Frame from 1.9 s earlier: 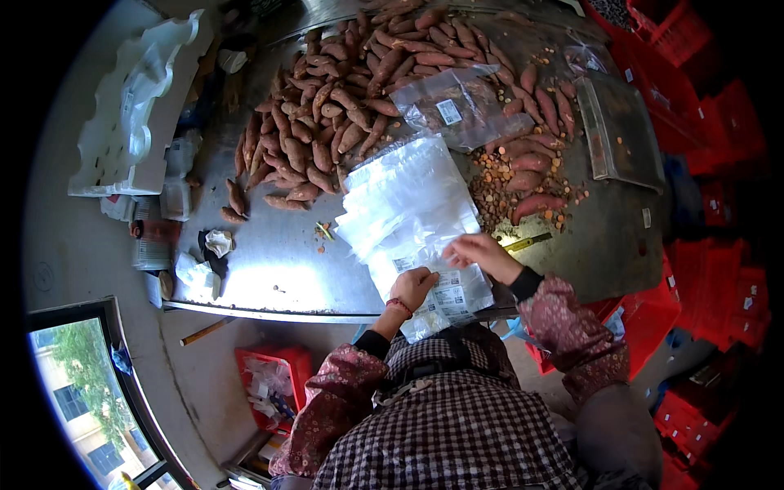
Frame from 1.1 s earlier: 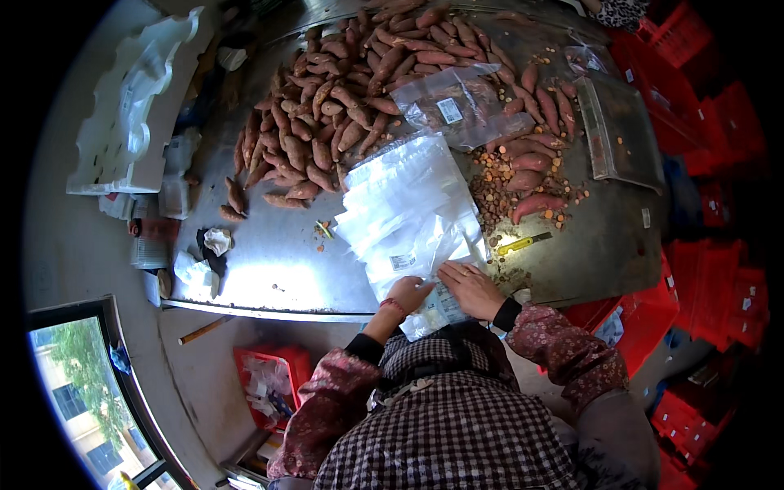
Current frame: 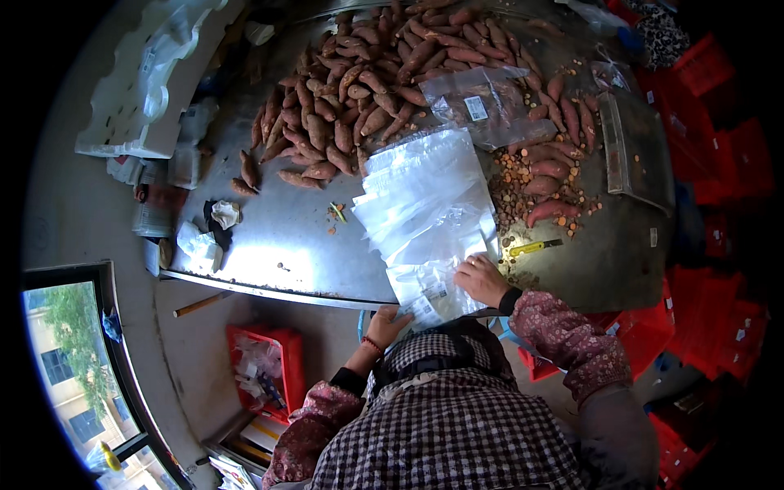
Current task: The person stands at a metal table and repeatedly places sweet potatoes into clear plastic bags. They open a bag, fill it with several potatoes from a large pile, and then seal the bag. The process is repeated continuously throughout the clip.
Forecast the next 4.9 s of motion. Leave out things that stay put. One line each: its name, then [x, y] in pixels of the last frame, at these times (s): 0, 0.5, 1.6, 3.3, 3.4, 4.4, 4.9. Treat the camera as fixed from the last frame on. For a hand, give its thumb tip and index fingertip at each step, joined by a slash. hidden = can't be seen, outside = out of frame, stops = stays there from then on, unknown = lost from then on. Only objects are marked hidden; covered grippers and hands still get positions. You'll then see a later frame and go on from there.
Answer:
long strip of printed labels on blue backing: [423, 314] [428, 320] [430, 281] [432, 279] [432, 280] [444, 292] [443, 292]
clear plastic bag: [439, 263] [426, 209] [437, 176] hidden hidden hidden hidden
clear plastic bag: hidden hidden [424, 242] [431, 188] [435, 188] stops
left hand: [407, 317]/[404, 312] [418, 322]/[412, 320] [412, 242]/[405, 249] [416, 256]/[406, 259] [417, 259]/[407, 262] [435, 290]/[433, 284] [431, 286]/[431, 281]
right hand: [460, 284]/[461, 277] [431, 185]/[436, 184] [432, 241]/[425, 224] [468, 217]/[482, 208] [465, 224]/[478, 219] [444, 259]/[454, 264] [451, 256]/[459, 260]

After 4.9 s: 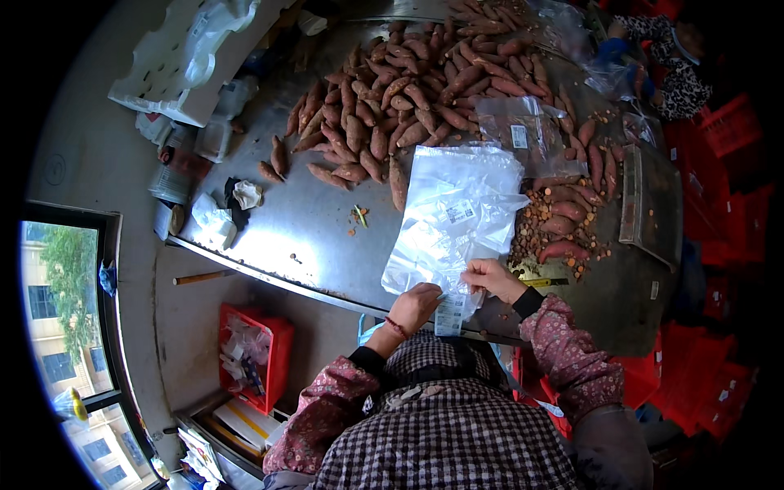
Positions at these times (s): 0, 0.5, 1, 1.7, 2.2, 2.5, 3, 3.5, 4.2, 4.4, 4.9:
clear plastic bag: hidden hidden [440, 253] [440, 253] [467, 218] [469, 205] [469, 205] hidden hidden hidden hidden
clear plastic bag: hidden hidden hidden hidden hidden [442, 252] [442, 252] [457, 232] [467, 207] hidden hidden
left hand: [439, 303]/[440, 299] [441, 297]/[444, 290] [439, 293]/[429, 296] [445, 277]/[434, 284] [429, 283]/[420, 286] [429, 270]/[420, 275] [443, 294]/[432, 299] [433, 283]/[426, 287] [433, 290]/[426, 292] [439, 320]/[437, 314] [441, 314]/[443, 309]
right hand: [463, 278]/[470, 283] [466, 275]/[468, 276] [497, 233]/[496, 229] [461, 287]/[450, 266] [492, 213]/[491, 214] [452, 291]/[445, 274] [458, 290]/[444, 271] [470, 241]/[469, 241] [482, 240]/[488, 231] [452, 282]/[464, 284] [447, 293]/[460, 291]

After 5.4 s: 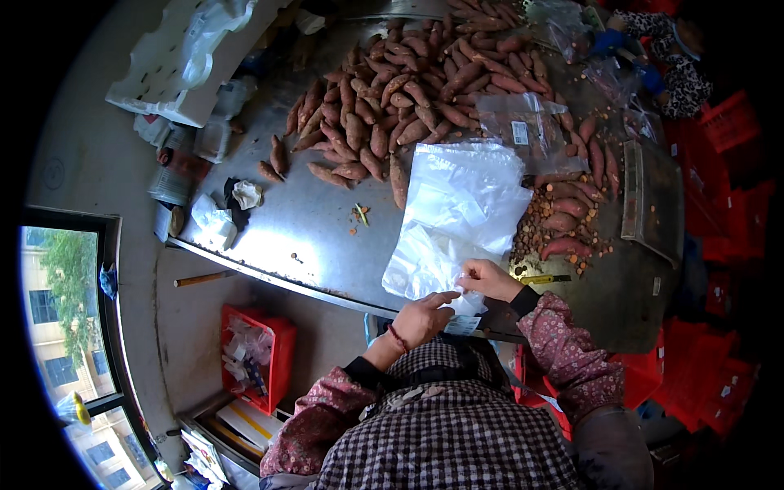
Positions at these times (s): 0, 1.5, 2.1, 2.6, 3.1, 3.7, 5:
long strip of printed labels on blue backing: [462, 318] [446, 309] [412, 311] [262, 264] [388, 328] [331, 309] [444, 309]
clear plastic bag: [439, 254] [439, 254] [441, 260] [444, 259] [444, 259] [444, 259] [472, 207]
left hand: [448, 318]/[449, 315] [440, 282]/[425, 285] [386, 292]/[389, 294] [146, 210]/[157, 197] [189, 182]/[185, 173] [248, 251]/[249, 240] [448, 290]/[445, 286]
right hand: [461, 282]/[466, 282] [461, 289]/[449, 270] [461, 278]/[462, 278] [421, 358]/[411, 344] [482, 366]/[506, 342] [453, 344]/[457, 340] [493, 225]/[500, 211]

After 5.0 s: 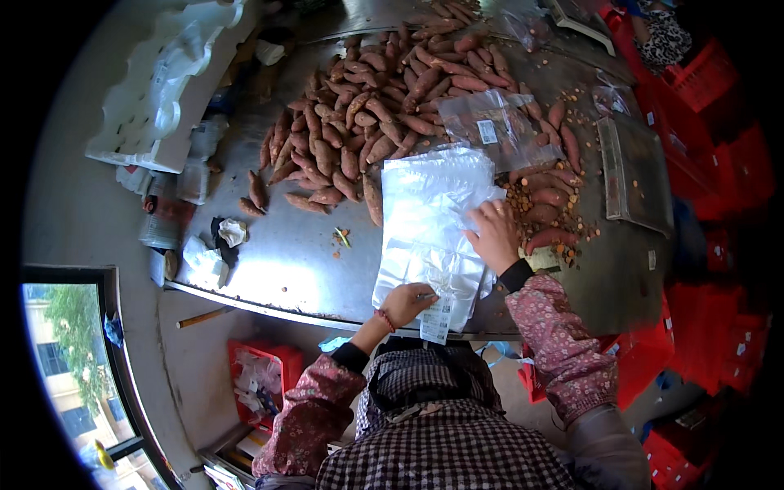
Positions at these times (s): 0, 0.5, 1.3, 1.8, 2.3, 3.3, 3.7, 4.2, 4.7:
long strip of printed labels on blue backing: [435, 318] [426, 331] [424, 320] [409, 324] [429, 316] [424, 314] [428, 315] stops
clear plastic bag: hidden [426, 273] [429, 274] [449, 232] [448, 217] hidden hidden hidden hidden
clear plastic bag: hidden hidden hidden hidden [433, 267] [443, 223] [451, 216] hidden hidden
left hand: [435, 300]/[433, 296] [421, 323]/[419, 320] [419, 306]/[417, 305] [400, 313]/[400, 310] [405, 281]/[401, 283] [410, 287]/[402, 295] [419, 302]/[422, 295] [414, 286]/[405, 296] [420, 316]/[411, 317]
right hand: [470, 230]/[474, 215] [461, 303]/[441, 297] [452, 293]/[441, 280] [453, 255]/[452, 253] [437, 306]/[424, 285] [479, 214]/[480, 214] [430, 305]/[425, 289] [440, 304]/[425, 283] [445, 301]/[429, 286]

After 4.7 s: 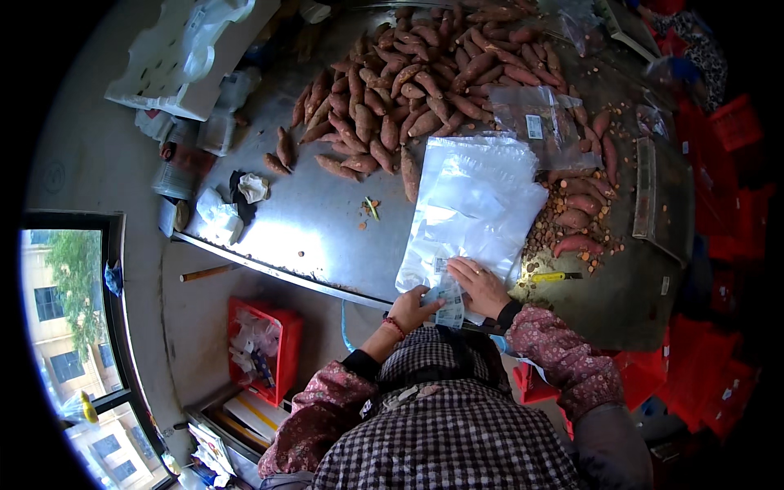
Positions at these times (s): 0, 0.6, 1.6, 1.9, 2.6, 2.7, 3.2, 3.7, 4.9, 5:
long strip of printed labels on blue backing: [448, 305] [445, 328] [446, 306] [447, 331] [449, 304] [447, 302] [449, 334] [446, 300] [431, 336] [444, 321]
clear plastic bag: [457, 250] [460, 254] [485, 208] hidden hidden hidden hidden hidden hidden hidden
clear plastic bag: hidden hidden [456, 253] [457, 254] [487, 209] hidden hidden hidden hidden hidden
clear plastic bag: hidden hidden hidden hidden [458, 250] [458, 250] [460, 255] [487, 209] hidden hidden
left hand: [440, 300]/[430, 300] [436, 326]/[441, 319] [441, 282]/[432, 287] [442, 329]/[438, 324] [437, 269]/[431, 275] [425, 284]/[418, 286] [441, 327]/[441, 322] [437, 271]/[431, 272] [419, 325]/[422, 322] [426, 312]/[425, 310]
right hand: [466, 289]/[454, 271] [462, 274]/[466, 273] [459, 291]/[448, 270] [462, 283]/[457, 274] [454, 294]/[445, 269] [457, 292]/[447, 269] [458, 276]/[454, 268] [493, 236]/[506, 212] [538, 230]/[537, 226] [530, 237]/[528, 233]

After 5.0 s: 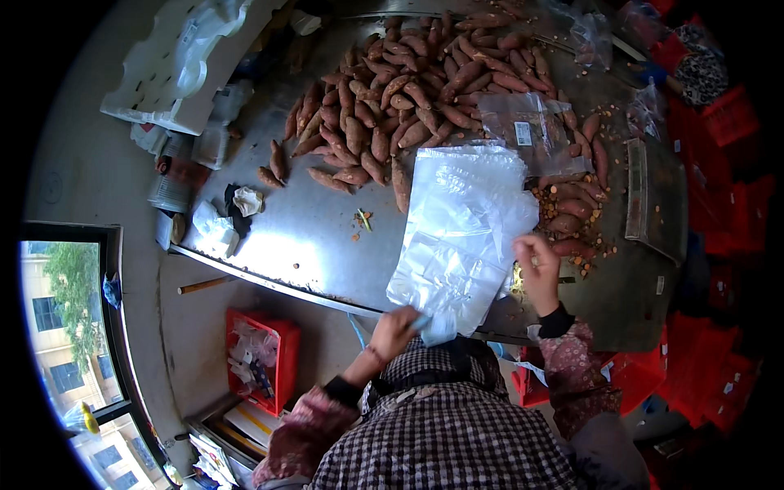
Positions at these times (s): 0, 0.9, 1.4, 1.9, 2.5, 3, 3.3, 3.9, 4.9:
long strip of printed labels on blue backing: [437, 328] [448, 331] [458, 342] [437, 306] [439, 315] [439, 324] [460, 320] [436, 311] [446, 313]
clear plastic bag: [447, 269] [447, 269] [449, 264] [470, 220] hidden hidden hidden hidden hidden
clear plastic bag: hidden hidden hidden [448, 265] [448, 265] [451, 257] [461, 238] [464, 235] [475, 220]
left hand: [420, 320]/[419, 318] [444, 324]/[437, 321] [447, 339]/[442, 334] [432, 288]/[424, 290] [434, 293]/[422, 300] [432, 318]/[429, 318] [454, 318]/[452, 316] [442, 289]/[438, 285] [441, 291]/[432, 296]
right hand: [519, 244]/[518, 240] [457, 296]/[449, 278] [452, 288]/[455, 285] [504, 228]/[508, 225] [453, 304]/[443, 282] [459, 267]/[462, 265] [472, 257]/[474, 259] [467, 257]/[469, 257] [458, 302]/[450, 280]

